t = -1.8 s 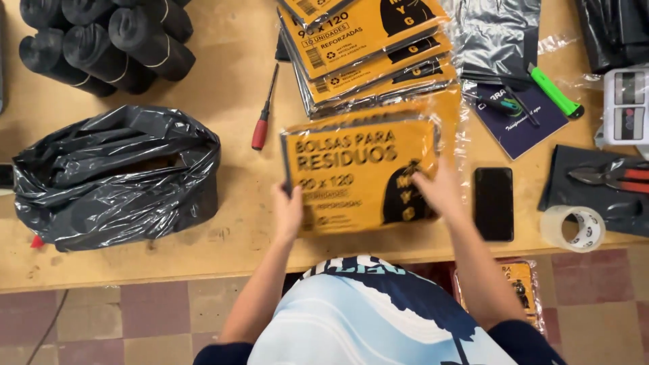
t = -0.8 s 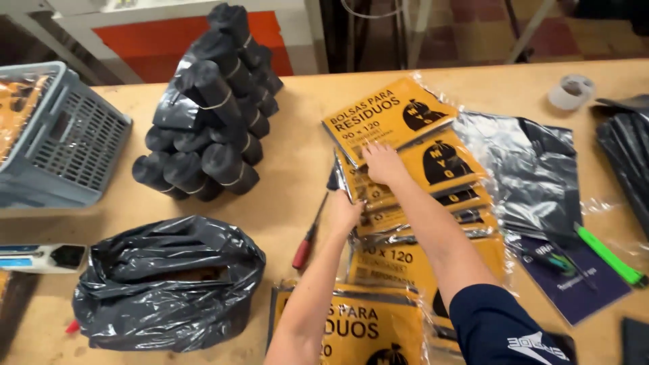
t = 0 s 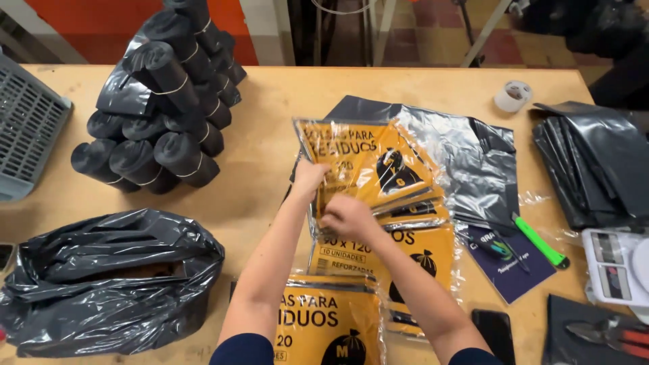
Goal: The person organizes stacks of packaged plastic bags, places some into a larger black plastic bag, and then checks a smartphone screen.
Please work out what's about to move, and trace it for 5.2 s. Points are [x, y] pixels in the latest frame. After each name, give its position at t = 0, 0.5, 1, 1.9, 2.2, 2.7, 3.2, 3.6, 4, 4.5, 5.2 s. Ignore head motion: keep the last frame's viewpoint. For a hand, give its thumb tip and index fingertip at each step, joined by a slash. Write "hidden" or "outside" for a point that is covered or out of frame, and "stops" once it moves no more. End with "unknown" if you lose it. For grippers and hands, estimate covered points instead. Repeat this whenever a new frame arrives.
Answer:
stack of yellow trash bag packs: [363, 167] [391, 200] [356, 238] [330, 334] [343, 324] [335, 333] [309, 321] [308, 328] stops
stack of yellow trash bag packs: hidden hidden [348, 185] [348, 185] [348, 185] [348, 185] [348, 185] [364, 182] [347, 227] [255, 323] outside
left hand: [334, 166]/[322, 157] [400, 206]/[382, 157] outside/[257, 316] [212, 349]/[227, 335] [239, 342]/[239, 339] [229, 360]/[221, 351] [224, 343]/[210, 323] [278, 276]/[273, 264] [316, 211]/[302, 200] outside [232, 360]/[241, 353]
right hand: [325, 214]/[334, 214] [385, 221]/[393, 210] [461, 273]/[459, 270] outside outside outside/[375, 362] [351, 233]/[341, 213] [350, 208]/[349, 206] [339, 263]/[339, 255] [330, 282]/[326, 274] outside

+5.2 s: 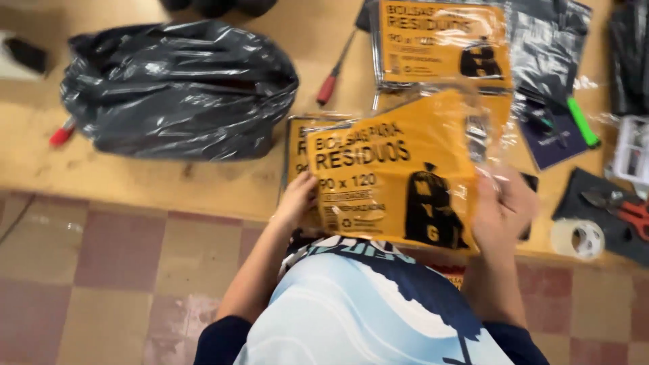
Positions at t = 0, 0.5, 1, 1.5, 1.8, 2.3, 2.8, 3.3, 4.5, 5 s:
stack of yellow trash bag packs: [396, 174] [373, 174] [382, 183] [391, 187] [381, 176] [400, 182] [391, 173] [363, 182] [352, 188] [355, 188]
left hand: [313, 176]/[318, 175] [299, 164]/[288, 165] [316, 170]/[304, 172] [327, 179]/[313, 164] [317, 173]/[304, 167] [335, 180]/[315, 158] [333, 166]/[314, 154] [309, 171]/[291, 159] [293, 183]/[286, 173] [301, 183]/[290, 169]
right hand: [486, 172]/[479, 174] [440, 180]/[441, 178] [419, 189]/[428, 186] [417, 192]/[444, 184] [421, 186]/[441, 174] [437, 189]/[453, 175] [425, 173]/[452, 174] [392, 192]/[409, 200] [381, 205]/[419, 205] [385, 205]/[421, 205]

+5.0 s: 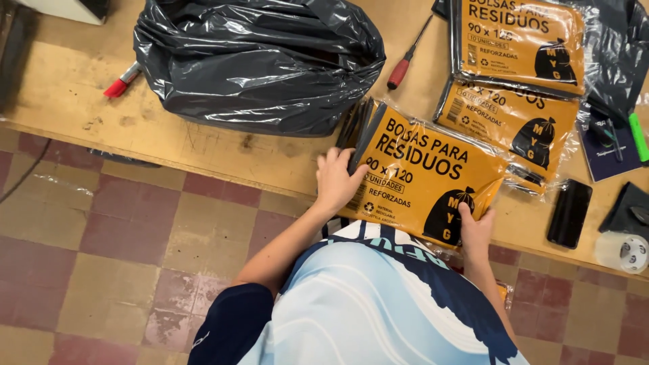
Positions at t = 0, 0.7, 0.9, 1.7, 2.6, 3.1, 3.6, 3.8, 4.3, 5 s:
stack of yellow trash bag packs: [424, 178] [418, 182] [418, 185] [421, 174] [396, 183] [392, 189] [404, 201] [415, 208] [356, 92] [284, 123]
large black plastic bag: [259, 63] [259, 63] [259, 63] [262, 64] [242, 54] [242, 54] [242, 54] [242, 54] [242, 54] [261, 8]
left hand: [367, 167]/[354, 152] [376, 164]/[355, 161] [373, 168]/[351, 156] [277, 144]/[257, 136] [334, 192]/[320, 187] [373, 218]/[354, 208] [379, 224]/[355, 206] [390, 232]/[361, 203] [300, 112]/[303, 46] outside
right hand: [451, 199]/[484, 203] [462, 193]/[466, 199] [461, 200]/[454, 204] [449, 189]/[470, 198] [432, 215]/[433, 214] [466, 187]/[473, 184] [438, 203]/[422, 177] [444, 222]/[433, 198] [383, 153]/[386, 122] [293, 153]/[298, 156]

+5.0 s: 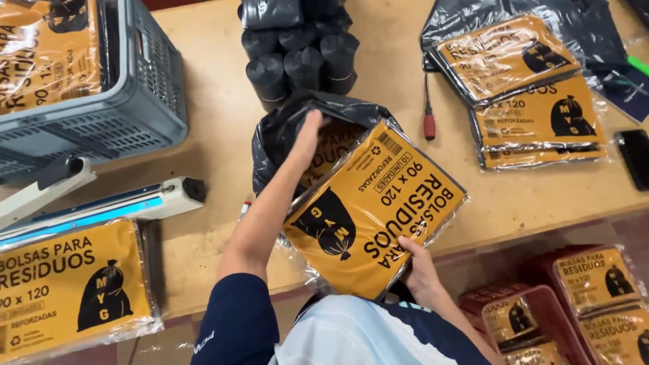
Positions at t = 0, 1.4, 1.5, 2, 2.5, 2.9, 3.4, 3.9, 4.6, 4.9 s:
stack of yellow trash bag packs: [375, 211] [365, 162] [362, 159] [360, 161] [347, 162] [342, 176] [338, 177] [320, 171] [317, 174] [315, 178]
large black plastic bag: [309, 137] [300, 169] [302, 167] [319, 174] [311, 181] [325, 171] [316, 177] [332, 157] [329, 168] [331, 154]
left hand: [326, 114]/[326, 116] [388, 204]/[386, 195] [413, 177]/[411, 169] [404, 164]/[390, 166] [405, 183]/[391, 175] [418, 227]/[413, 188] [409, 206]/[411, 186] [398, 184]/[395, 182] [374, 135]/[378, 124] [370, 144]/[376, 122]
right hand: [399, 231]/[397, 231] [328, 230]/[336, 225] [333, 234]/[341, 233] [399, 224]/[401, 222] [367, 131]/[369, 119] [376, 103]/[382, 102] [397, 172]/[392, 164] [423, 168]/[404, 142] [392, 88]/[390, 87] [397, 63]/[390, 67]

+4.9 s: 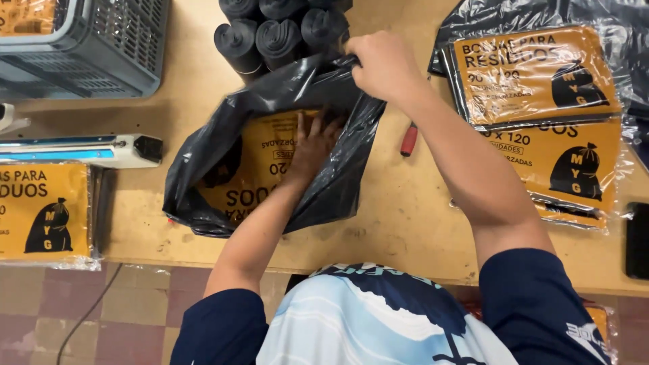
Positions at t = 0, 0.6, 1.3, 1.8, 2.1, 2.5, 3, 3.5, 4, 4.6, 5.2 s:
stack of yellow trash bag packs: [533, 76] [533, 76] [533, 76] [533, 76] [533, 76] [533, 76] [533, 76] [533, 76] [563, 75] [520, 183] [480, 226]
large black plastic bag: [276, 150] [266, 154] [276, 143] [292, 157] [303, 143] [291, 145] [263, 153] stops
left hand: [336, 144]/[348, 122] [312, 170]/[313, 144] [150, 189]/[151, 200] [208, 158]/[207, 151] [222, 181]/[219, 143] [216, 192]/[212, 148] [301, 291]/[323, 276] [473, 128]/[454, 122] [518, 81]/[509, 83] [530, 223]/[516, 212] [415, 226]/[388, 222]
right hand: [363, 67]/[356, 68] [329, 73]/[322, 51] [364, 24]/[366, 21] [294, 135]/[305, 100] [281, 170]/[273, 131] [285, 185]/[280, 145] [396, 199]/[396, 188] [521, 266]/[514, 258] [548, 239]/[535, 234] [560, 201]/[535, 192] [547, 232]/[553, 243]

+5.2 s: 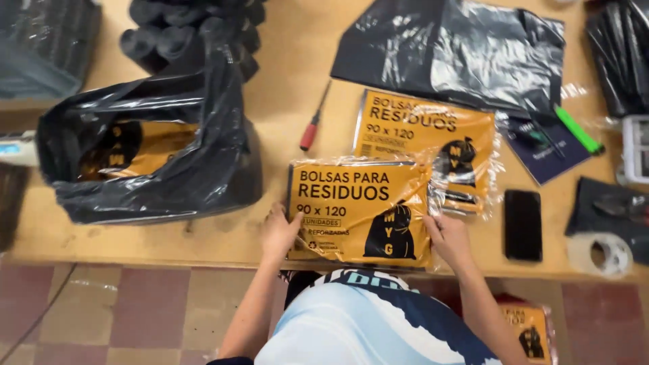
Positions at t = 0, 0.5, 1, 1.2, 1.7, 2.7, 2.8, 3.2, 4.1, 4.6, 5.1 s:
yellow trash bag pack: [426, 137] [424, 139] [423, 140] [424, 138] [404, 110] stops
black smartphone: [522, 225] [522, 225] [522, 225] [522, 225] [525, 221] [511, 222] [501, 221] [490, 218] [519, 218] [522, 214] [528, 213]
left hand: [305, 216]/[286, 215] [350, 168]/[341, 151] [372, 128]/[354, 132] [381, 127]/[359, 131] [362, 100]/[351, 85] [432, 229]/[439, 212] [451, 252]/[458, 226] [466, 258]/[466, 221] [440, 253]/[449, 229] [350, 190]/[352, 176] [340, 184]/[342, 174]
right hand: [426, 219]/[434, 230] [462, 172]/[483, 166] [463, 167]/[487, 172] [466, 165]/[479, 175] [501, 209]/[537, 201] [493, 219]/[540, 208] [494, 216]/[527, 210] [505, 226]/[508, 215] [559, 225]/[542, 215] [530, 206]/[522, 187] [517, 236]/[551, 216]

